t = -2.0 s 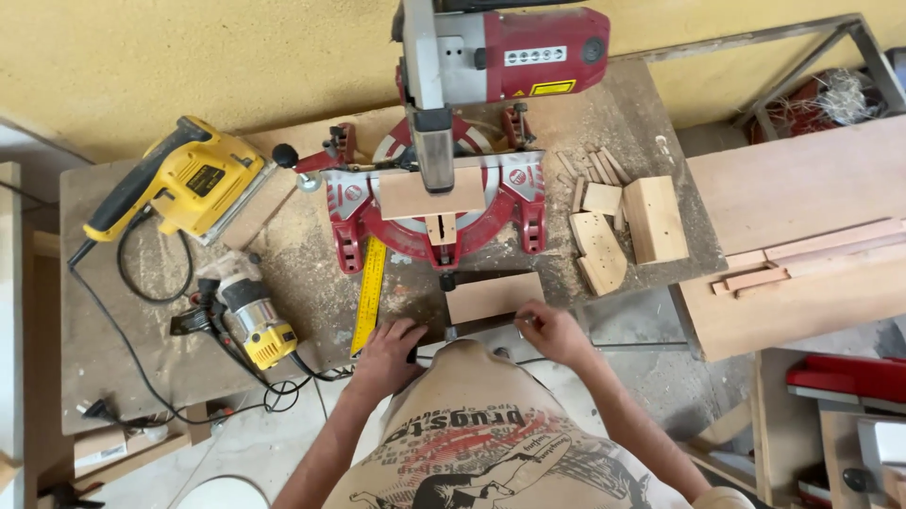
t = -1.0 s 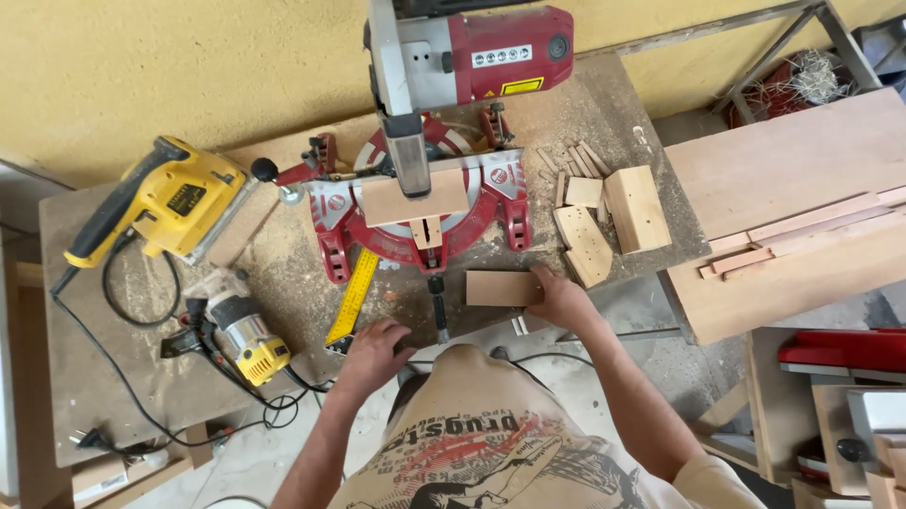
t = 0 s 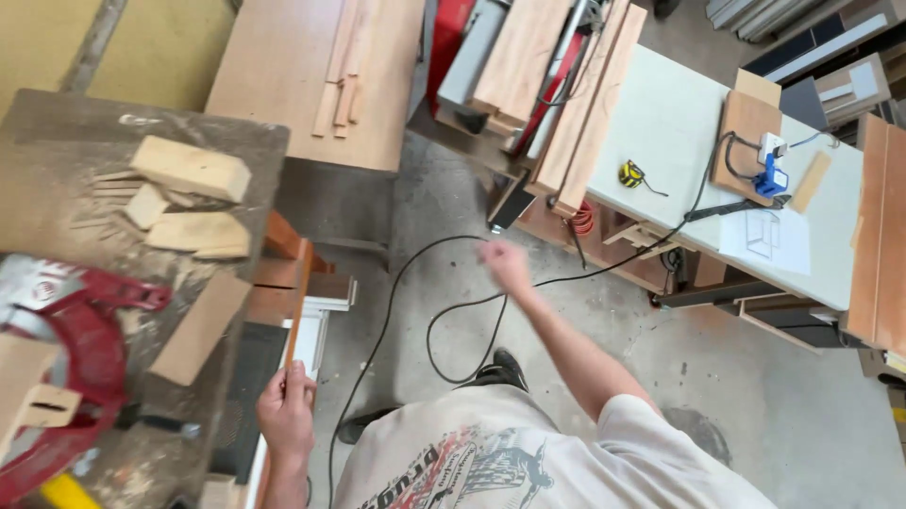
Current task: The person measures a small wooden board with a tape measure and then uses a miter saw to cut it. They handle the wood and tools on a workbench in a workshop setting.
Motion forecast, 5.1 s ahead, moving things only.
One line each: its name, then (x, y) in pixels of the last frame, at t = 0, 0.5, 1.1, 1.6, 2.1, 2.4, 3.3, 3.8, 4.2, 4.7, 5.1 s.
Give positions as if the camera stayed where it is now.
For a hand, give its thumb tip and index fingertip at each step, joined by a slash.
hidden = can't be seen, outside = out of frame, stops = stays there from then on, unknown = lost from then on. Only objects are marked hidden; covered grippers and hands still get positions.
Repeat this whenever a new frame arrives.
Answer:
small wooden board: (17, 385) (17, 385) (17, 385) (17, 385) (17, 385) (17, 385) (3, 397) (6, 395) (2, 397) (5, 397) (10, 395)
yellow and black tape measure: (631, 174) (624, 173) (518, 185) (202, 436) (35, 291) (50, 279) (49, 273) (51, 273) (49, 274) (63, 268) (62, 266)
red pencil: hidden hidden hidden (186, 463) outside outside outside outside outside hidden hidden
left hand: (294, 364)/(311, 386) (442, 387)/(464, 400) (391, 412)/(397, 414) (217, 433)/(204, 430) outside outside outside outside outside (31, 431)/outside (34, 432)/outside
right hand: (487, 247)/(480, 255) (612, 179)/(627, 163) (522, 191)/(519, 183) (220, 437)/(195, 438) (61, 307)/(33, 309) (77, 290)/(48, 291) (76, 285)/(48, 287) (81, 283)/(52, 284) stops

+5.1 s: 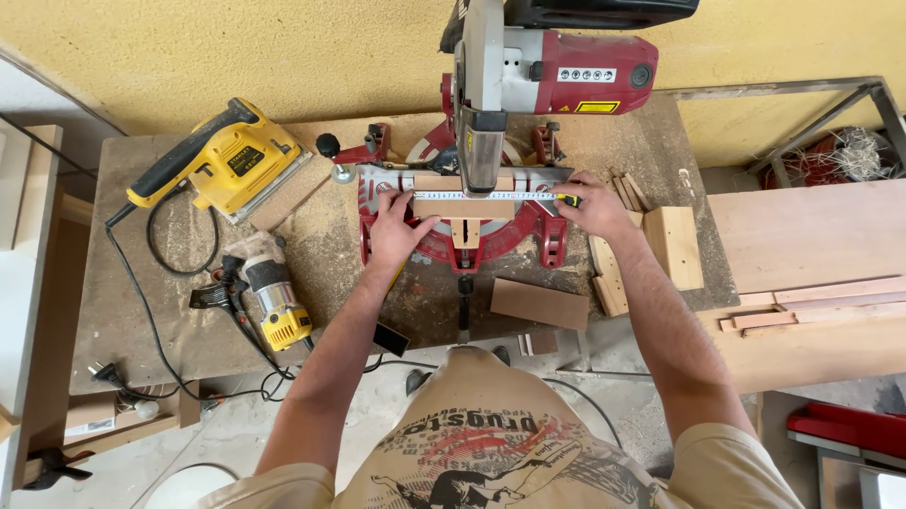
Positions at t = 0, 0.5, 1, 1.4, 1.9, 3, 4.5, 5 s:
small wooden board: (539, 304) (539, 304) (539, 304) (539, 304) (539, 304) (539, 304) (532, 304) (459, 278)
yellow and black tape measure: (569, 199) (569, 200) (569, 200) (569, 200) (570, 201) (571, 207) (582, 258) (582, 258)
left hand: (437, 221)/(411, 193) (438, 221)/(411, 194) (438, 221)/(412, 194) (438, 221)/(411, 194) (438, 222)/(411, 194) (437, 222)/(408, 190) (521, 324)/(521, 271) (443, 315)/(434, 264)
right hand: (554, 206)/(548, 189) (555, 206)/(550, 189) (555, 205)/(549, 188) (555, 205)/(550, 189) (555, 206)/(549, 190) (558, 217)/(556, 191) (552, 325)/(543, 281) (582, 271)/(581, 265)

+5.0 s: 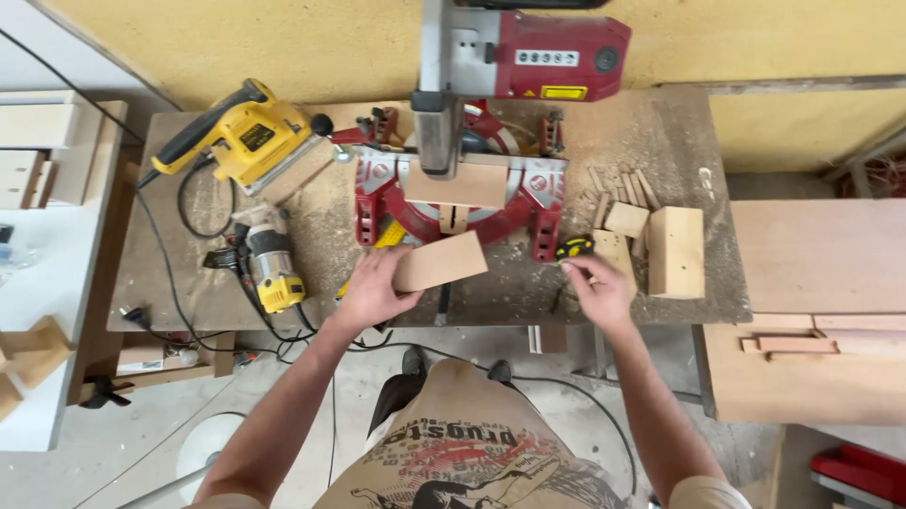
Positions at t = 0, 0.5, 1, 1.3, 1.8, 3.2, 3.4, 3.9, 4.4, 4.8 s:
small wooden board: (439, 263) (346, 240) (341, 199) (351, 181) (360, 172) (362, 173) stops
hold-down clamp with black knob: (330, 133) (330, 133) (330, 133) (330, 133) (330, 133) (330, 133) (334, 138) (347, 158) (355, 162) (360, 161)
left hand: (419, 297)/(413, 247) (339, 263)/(345, 243) (314, 193)/(316, 194) (325, 176)/(326, 178) (329, 167)/(331, 167) (333, 172)/(333, 162) (340, 161)/(335, 139) (359, 183)/(356, 176) (360, 179)/(361, 173) (365, 136)/(368, 141)
right hand: (562, 268)/(561, 262) (354, 251)/(364, 233) (354, 205)/(355, 217) (373, 210)/(379, 198) (390, 198)/(401, 153) stops

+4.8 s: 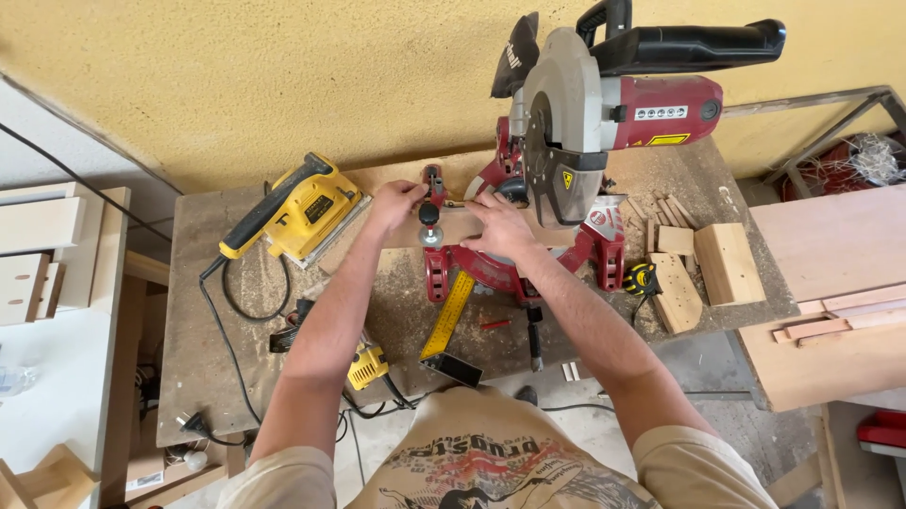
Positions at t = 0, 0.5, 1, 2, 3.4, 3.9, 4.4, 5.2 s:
left hand: (428, 191)/(425, 196) (431, 188)/(429, 192) (445, 222)/(433, 220) (440, 229)/(448, 202) (445, 230)/(446, 196) (442, 195)/(442, 193) (444, 181)/(452, 203) (460, 190)/(458, 208)

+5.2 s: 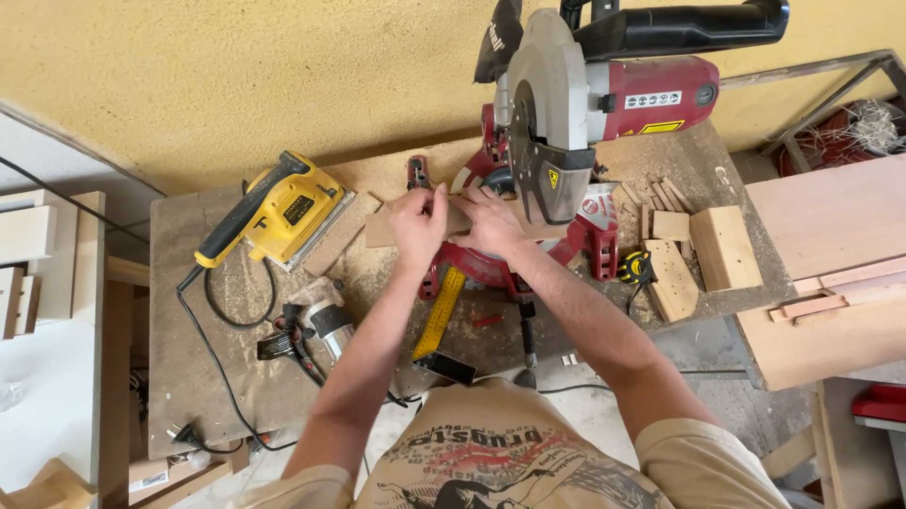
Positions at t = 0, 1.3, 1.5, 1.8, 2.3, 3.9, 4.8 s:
small wooden board: (534, 225) (511, 226) (516, 223) (521, 229) (491, 226) (502, 214) (502, 214)
red miter saw: (548, 151) (548, 151) (547, 151) (543, 165) (544, 188) hidden hidden
left hand: (442, 183)/(441, 202) (501, 253)/(496, 217) (500, 244)/(492, 215) (499, 246)/(488, 214) (496, 246)/(485, 212) (546, 418)/(543, 416) outside
right hand: (452, 244)/(450, 204) (671, 106)/(677, 41) (650, 56)/(677, 37) (641, 82)/(653, 83) (611, 188)/(630, 179) unknown

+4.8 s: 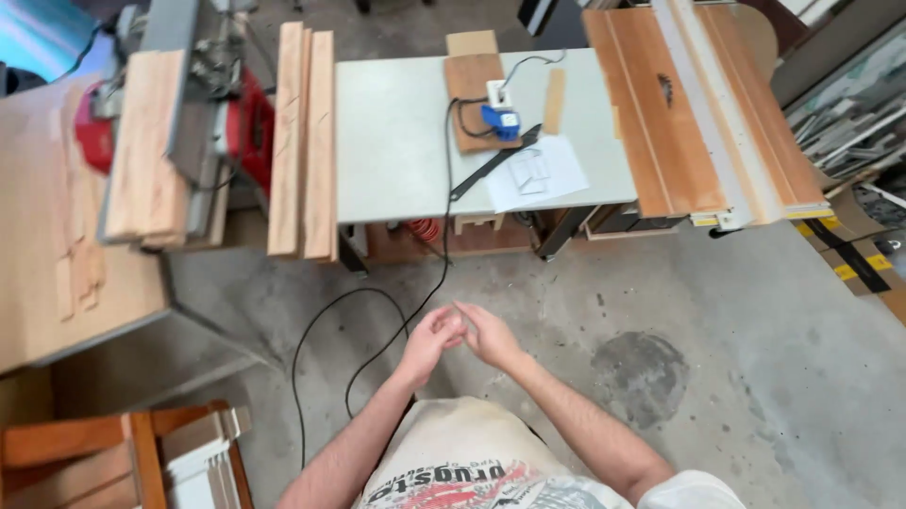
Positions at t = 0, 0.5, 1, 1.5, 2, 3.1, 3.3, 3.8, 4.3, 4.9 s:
wooden panel with power sockets: (481, 103) (481, 103) (480, 98) (470, 52) (285, 465) outside outside outside outside outside
thin blue-gray cable with plug: (528, 61) (528, 61) (526, 49) (560, 77) hidden hidden hidden hidden hidden hidden
black extension cord: (361, 291) (361, 291) (361, 291) (361, 291) (361, 291) outside outside outside stops
left hand: (458, 318)/(444, 307) (454, 151)/(437, 158) (476, 138)/(460, 150) (466, 104)/(455, 118) (373, 501)/outside outside outside outside outside outside
right hand: (458, 332)/(452, 307) (509, 126)/(512, 122) (497, 86)/(504, 92) (547, 126)/(561, 136) (436, 211)/(449, 206) outside outside outside outside outside

